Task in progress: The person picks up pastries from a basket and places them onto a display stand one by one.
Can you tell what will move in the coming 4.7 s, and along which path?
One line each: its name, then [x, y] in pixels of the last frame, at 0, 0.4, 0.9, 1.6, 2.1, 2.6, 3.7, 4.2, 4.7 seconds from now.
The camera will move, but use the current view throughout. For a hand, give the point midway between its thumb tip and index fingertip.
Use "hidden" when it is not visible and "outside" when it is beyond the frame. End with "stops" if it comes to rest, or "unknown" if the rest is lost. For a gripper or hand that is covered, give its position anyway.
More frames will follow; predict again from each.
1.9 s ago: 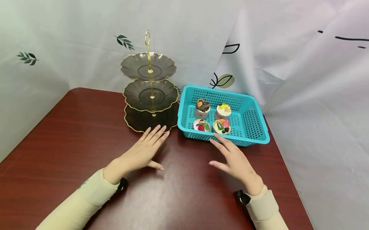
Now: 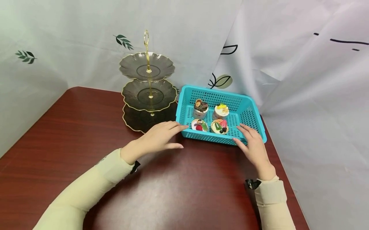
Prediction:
left hand: [183, 138] [190, 131] [199, 125] [204, 115] [213, 106] [212, 97] [200, 104] [200, 107] [200, 108]
right hand: [234, 134] [238, 132] [244, 130] [248, 127] [250, 128] stops

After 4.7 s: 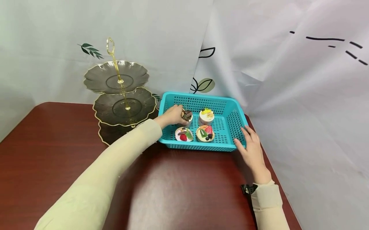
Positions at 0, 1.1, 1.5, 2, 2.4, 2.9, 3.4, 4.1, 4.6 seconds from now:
chocolate-topped cupcake: [186, 117] [188, 117] [187, 116] [190, 113] [189, 112] [187, 112] [177, 110] [157, 110] [139, 109]
left hand: [183, 114] [184, 113] [185, 114] [187, 112] [186, 110] [183, 110] [173, 108] [153, 108] [136, 107]

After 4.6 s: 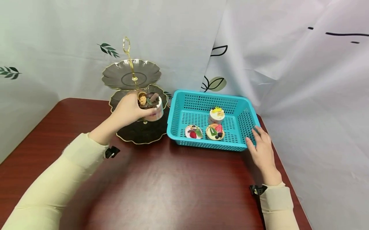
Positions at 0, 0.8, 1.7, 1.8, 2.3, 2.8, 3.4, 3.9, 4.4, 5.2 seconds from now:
chocolate-topped cupcake: [150, 105] [128, 102] [126, 97] [127, 97] stops
left hand: [148, 104] [126, 95] [123, 85] [124, 84] [127, 84] [126, 87] [126, 90] [123, 88] [120, 88] [116, 96]

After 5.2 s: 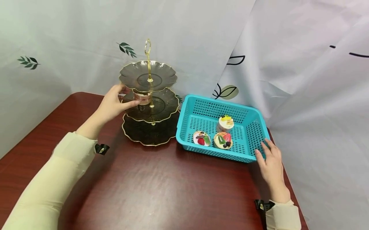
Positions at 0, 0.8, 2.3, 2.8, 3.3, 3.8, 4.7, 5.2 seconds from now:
left hand: [131, 95] [143, 109] [194, 126] [204, 126] [202, 132] [202, 135] [200, 139] [199, 141]

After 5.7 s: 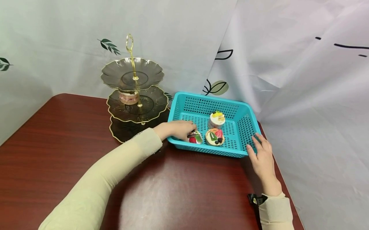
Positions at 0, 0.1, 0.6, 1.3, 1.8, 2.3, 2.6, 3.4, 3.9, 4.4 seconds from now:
pink strawberry cupcake: [194, 137] [194, 137] [195, 138] [195, 137] [196, 138] [197, 135] [197, 131] [192, 126] [184, 123] [171, 113]
left hand: [191, 139] [190, 139] [190, 139] [189, 138] [190, 139] [192, 136] [192, 133] [187, 128] [179, 127] [166, 116]

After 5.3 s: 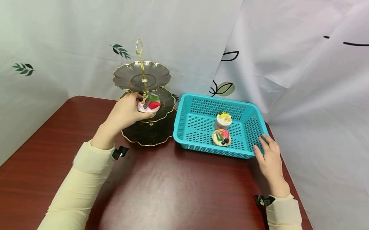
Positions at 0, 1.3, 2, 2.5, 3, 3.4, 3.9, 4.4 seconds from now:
left hand: [143, 108] [139, 106] [139, 106] [137, 107] [134, 104] [137, 104] [152, 112] [164, 122]

